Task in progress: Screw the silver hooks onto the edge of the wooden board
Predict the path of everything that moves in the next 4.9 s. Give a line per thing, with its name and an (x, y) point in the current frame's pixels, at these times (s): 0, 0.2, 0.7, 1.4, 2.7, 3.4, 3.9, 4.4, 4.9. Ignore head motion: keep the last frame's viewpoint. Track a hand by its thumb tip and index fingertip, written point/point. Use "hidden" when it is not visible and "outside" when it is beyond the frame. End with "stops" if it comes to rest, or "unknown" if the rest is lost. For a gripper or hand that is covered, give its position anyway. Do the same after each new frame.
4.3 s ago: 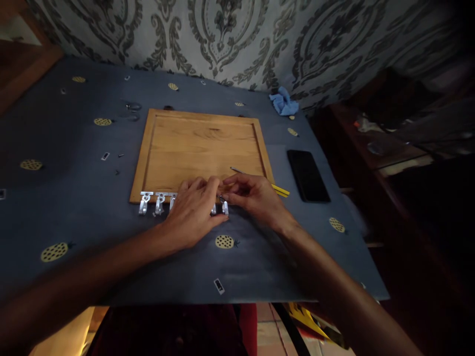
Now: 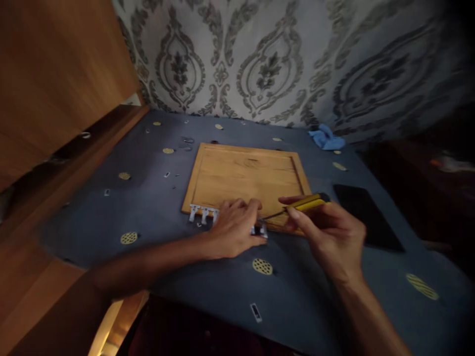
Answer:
right hand: (279, 205)/(282, 207) (278, 205)/(284, 203) (280, 205)/(285, 205) (281, 204)/(282, 198) (281, 204)/(291, 204) (282, 209)/(289, 205) (288, 205)/(301, 207) (286, 203)/(301, 208) (283, 203)/(292, 205)

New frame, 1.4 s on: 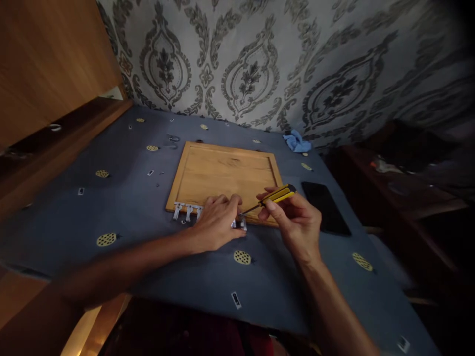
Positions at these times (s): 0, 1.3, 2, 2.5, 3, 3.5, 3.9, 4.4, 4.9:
right hand: (262, 200)/(263, 194) (262, 199)/(270, 200) (263, 204)/(268, 200) (268, 200)/(279, 202) (266, 198)/(279, 203) (263, 199)/(272, 201) (257, 193)/(255, 189) (262, 198)/(265, 195) (260, 199)/(267, 199)

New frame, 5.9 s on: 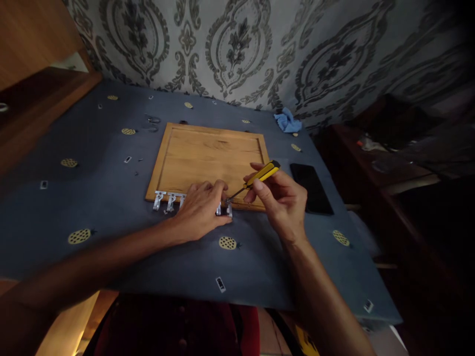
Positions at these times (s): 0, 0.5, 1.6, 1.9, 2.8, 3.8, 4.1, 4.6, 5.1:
yellow and black screwdriver: (255, 180) (253, 180) (253, 185) (256, 186) (258, 183) (257, 188) (289, 180) (269, 202) (264, 205)
right hand: (250, 180)/(250, 173) (246, 182)/(248, 177) (243, 185)/(249, 184) (242, 186)/(256, 182) (243, 182)/(260, 184) (245, 185)/(259, 187) (290, 173)/(294, 181) (270, 212)/(262, 201) (258, 218)/(259, 206)

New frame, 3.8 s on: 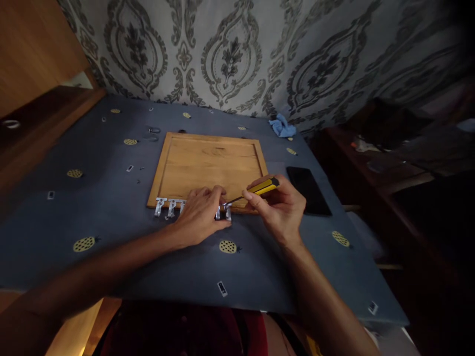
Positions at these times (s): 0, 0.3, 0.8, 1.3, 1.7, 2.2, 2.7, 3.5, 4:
yellow and black screwdriver: (253, 192) (282, 184) (267, 205) (262, 208) (255, 196) stops
right hand: (241, 190)/(255, 191) (282, 177)/(287, 184) (268, 215)/(260, 204) (256, 221)/(257, 210) (237, 218)/(229, 206) (228, 222)/(225, 205) (231, 216)/(221, 206) stops

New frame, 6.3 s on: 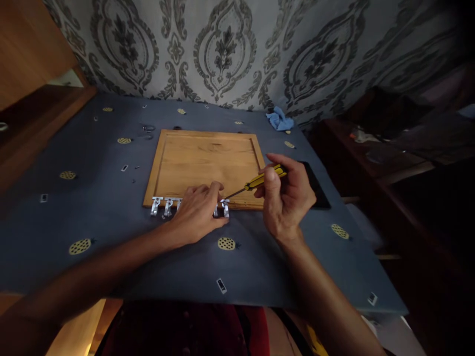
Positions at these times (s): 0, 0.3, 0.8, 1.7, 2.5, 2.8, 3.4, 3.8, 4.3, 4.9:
yellow and black screwdriver: (255, 183) (251, 187) (252, 186) (245, 186) (251, 187) (249, 187) (247, 188) (246, 187) (261, 187) (251, 189)
right hand: (268, 169)/(265, 158) (261, 175)/(260, 162) (261, 176)/(261, 161) (238, 179)/(251, 176) (253, 179)/(267, 180) (248, 180)/(263, 180) (237, 186)/(254, 185) (245, 180)/(247, 170) (263, 183)/(269, 186) (249, 182)/(259, 187)

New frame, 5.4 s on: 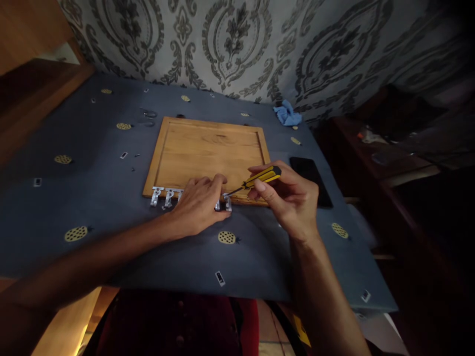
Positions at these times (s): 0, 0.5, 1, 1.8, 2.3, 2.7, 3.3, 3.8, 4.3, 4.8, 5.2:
right hand: (248, 182)/(252, 186) (243, 179)/(248, 181) (244, 178)/(250, 181) (248, 171)/(258, 185) (249, 171)/(259, 185) (249, 171)/(259, 185) (263, 172)/(266, 185) (256, 175)/(259, 182) (252, 177)/(254, 187) (251, 178)/(251, 184) (253, 177)/(252, 182)

